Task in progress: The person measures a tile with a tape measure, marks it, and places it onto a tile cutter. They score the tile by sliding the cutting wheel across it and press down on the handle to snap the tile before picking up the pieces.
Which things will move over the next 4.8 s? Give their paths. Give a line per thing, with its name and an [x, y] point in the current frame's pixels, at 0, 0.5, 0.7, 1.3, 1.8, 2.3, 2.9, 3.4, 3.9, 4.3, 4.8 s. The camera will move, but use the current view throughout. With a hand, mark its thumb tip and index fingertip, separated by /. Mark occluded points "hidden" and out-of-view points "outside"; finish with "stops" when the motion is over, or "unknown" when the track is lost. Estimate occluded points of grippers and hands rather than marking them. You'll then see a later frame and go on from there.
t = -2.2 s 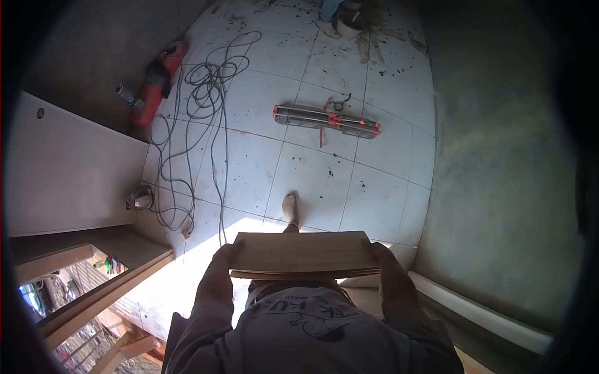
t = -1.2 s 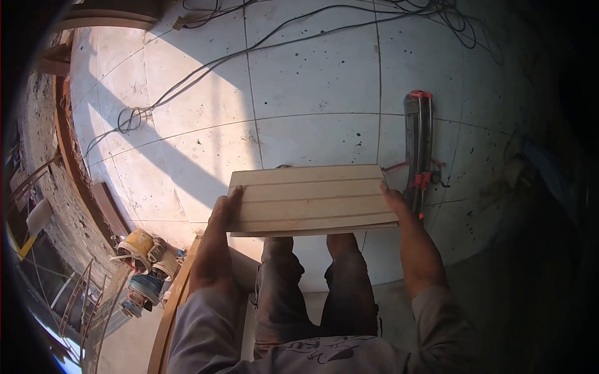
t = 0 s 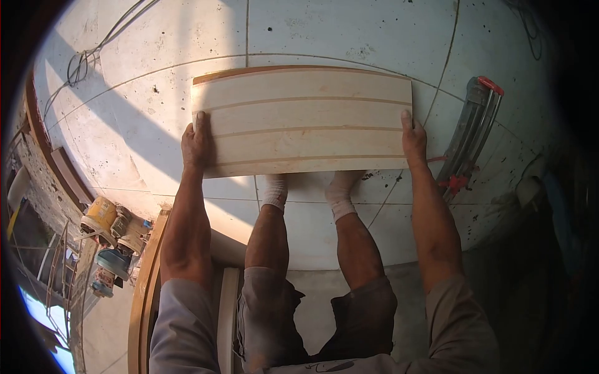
beige striped tile: [303, 120] [303, 118] [302, 117] [306, 113] [303, 113] [304, 112] [304, 112] [304, 114] [305, 113] [309, 111] [322, 112]
left hand: [201, 112]/[207, 127] [203, 111]/[205, 122] [204, 110]/[207, 121] [209, 115]/[209, 133] [207, 116]/[211, 134] [208, 115]/[212, 135] [210, 116]/[214, 134] [210, 117]/[216, 134] [212, 116]/[217, 131] [219, 113]/[214, 130] [281, 98]/[245, 112]

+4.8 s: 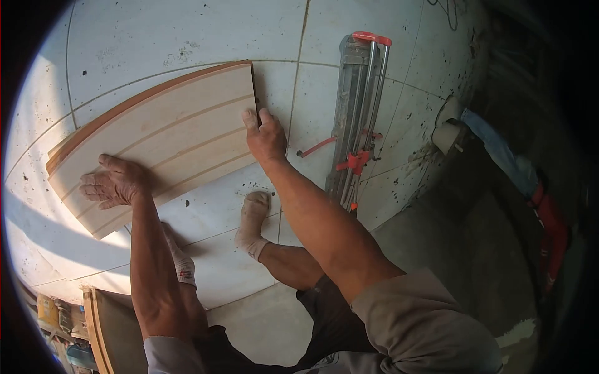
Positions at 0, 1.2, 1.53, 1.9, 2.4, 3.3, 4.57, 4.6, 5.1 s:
beige striped tile: [161, 144] [159, 122] [158, 127] [147, 136] stops
tape measure: hidden [373, 157] [376, 155] [383, 187] [248, 242] [217, 218] [257, 246] [256, 249] [213, 312]
red and gray manual tile cutter: [357, 125] [357, 125] [357, 125] [357, 125] [357, 125] [334, 155] [320, 156] stops
small dark marking pencil: hidden hidden hidden hidden [264, 217] [237, 209] [252, 232] [253, 233] hidden
left hand: [103, 151]/[83, 180] [105, 156]/[84, 179] [148, 142]/[115, 133] [238, 170]/[226, 146] [240, 232]/[252, 205] [213, 207]/[223, 196] [272, 257]/[239, 202] [274, 259]/[241, 205] [234, 301]/[203, 263]
right hand: [245, 113]/[259, 119] [389, 134]/[398, 134] [370, 147]/[380, 146] [379, 177]/[389, 176] [285, 221]/[288, 191] [323, 195]/[342, 187] [271, 230]/[274, 216] [263, 238]/[264, 224] [243, 288]/[253, 282]

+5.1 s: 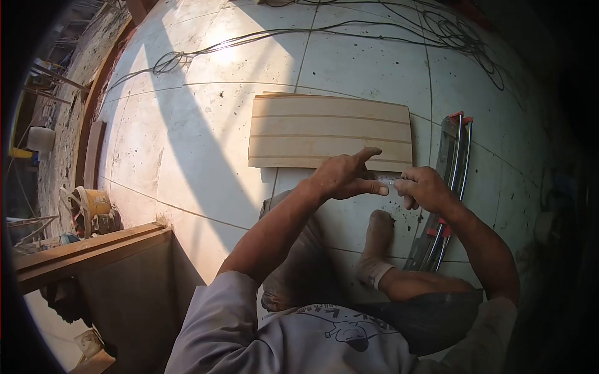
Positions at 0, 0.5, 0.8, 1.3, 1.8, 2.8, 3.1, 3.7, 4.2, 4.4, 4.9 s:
tape measure: [367, 178] [233, 176] [219, 191] [224, 159] [240, 103] [243, 96] [243, 97] [246, 96] [246, 95] stops
left hand: [385, 193]/[373, 154] [247, 173]/[241, 173] [227, 185]/[225, 186] [234, 153]/[229, 155] [250, 106]/[244, 109] [251, 102]/[252, 102] [250, 103]/[248, 104] [250, 101]/[254, 101] [255, 99]/[251, 102] stops
right hand: [398, 183]/[406, 195] [348, 166]/[352, 175] [347, 169]/[339, 178] [341, 162]/[334, 169] [342, 111]/[347, 97] [332, 101]/[333, 98] [332, 102]/[331, 99] [333, 101]/[331, 98] [333, 102]/[334, 100] stops

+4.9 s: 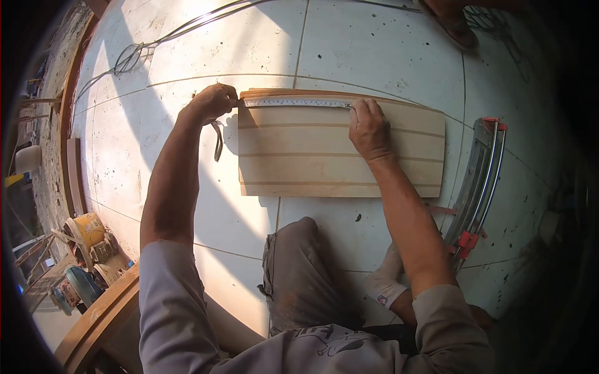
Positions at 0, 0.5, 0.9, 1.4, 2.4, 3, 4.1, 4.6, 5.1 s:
tape measure: [227, 102] [230, 101] [229, 102] [229, 101] [233, 194] [234, 196] stops
left hand: [239, 103]/[232, 106] [242, 103]/[233, 107] [241, 102]/[233, 106] [238, 102]/[232, 106] [238, 192]/[242, 190] [237, 193]/[241, 193] [242, 198]/[244, 197] stops
right hand: [357, 110]/[358, 110] [356, 108]/[357, 105] [355, 103]/[356, 102] [354, 105]/[355, 104] [353, 198]/[353, 200] [352, 198]/[344, 203] [352, 199]/[346, 209] [352, 194]/[344, 202] [351, 196]/[344, 203]

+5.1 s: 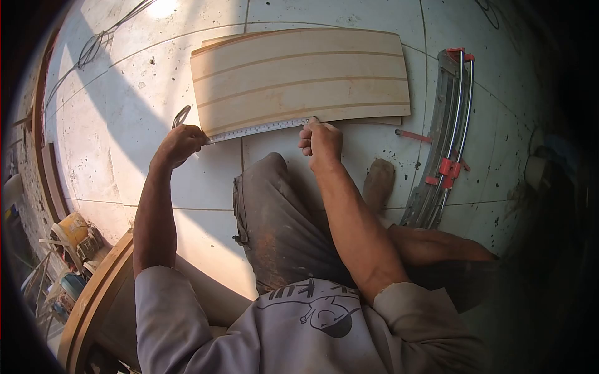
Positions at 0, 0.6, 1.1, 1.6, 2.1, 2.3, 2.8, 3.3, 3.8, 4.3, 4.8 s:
tape measure: [195, 140] [195, 141] [195, 140] [194, 140] [193, 142] [191, 144] [189, 162] [328, 133] [465, 206] [450, 208] [448, 210]
left hand: [203, 141]/[205, 141] [204, 141]/[205, 143] [203, 142]/[205, 142] [205, 141]/[206, 142] [200, 143]/[201, 145] [202, 143]/[201, 147] [200, 163]/[197, 168] [324, 106]/[322, 99] [214, 124]/[202, 123] [224, 102]/[200, 113] [213, 100]/[199, 117]
right hand: [311, 119]/[305, 128] [311, 121]/[306, 128] [311, 116]/[305, 126] [314, 122]/[308, 131] [314, 121]/[306, 131] [314, 121]/[306, 129] [315, 134]/[310, 145] [317, 183]/[332, 135] [463, 208]/[467, 203] [457, 199]/[461, 205] [400, 86]/[418, 78]

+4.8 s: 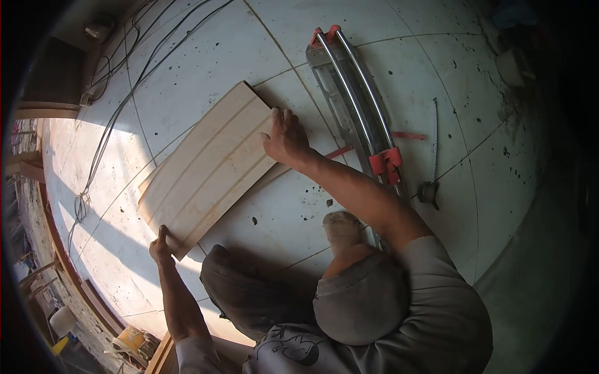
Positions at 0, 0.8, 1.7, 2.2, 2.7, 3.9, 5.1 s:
beige striped tile: [211, 168] [216, 182] [218, 227] [218, 222] [223, 210] [245, 140] [269, 126]
stack of tiles with orange-brown top: [267, 178] [267, 178] [183, 167] [153, 185] [143, 191] stops
left hand: [164, 226]/[165, 239] [140, 243]/[155, 246] [131, 261]/[150, 258] [140, 266]/[157, 260] [147, 275]/[161, 272] [146, 183]/[161, 191] [173, 146]/[182, 161]
right hand: [263, 135]/[277, 111] [281, 131]/[294, 135] [233, 103]/[265, 115] [158, 135]/[187, 127] [191, 123]/[199, 100] [344, 129]/[339, 130] [373, 82]/[372, 102]

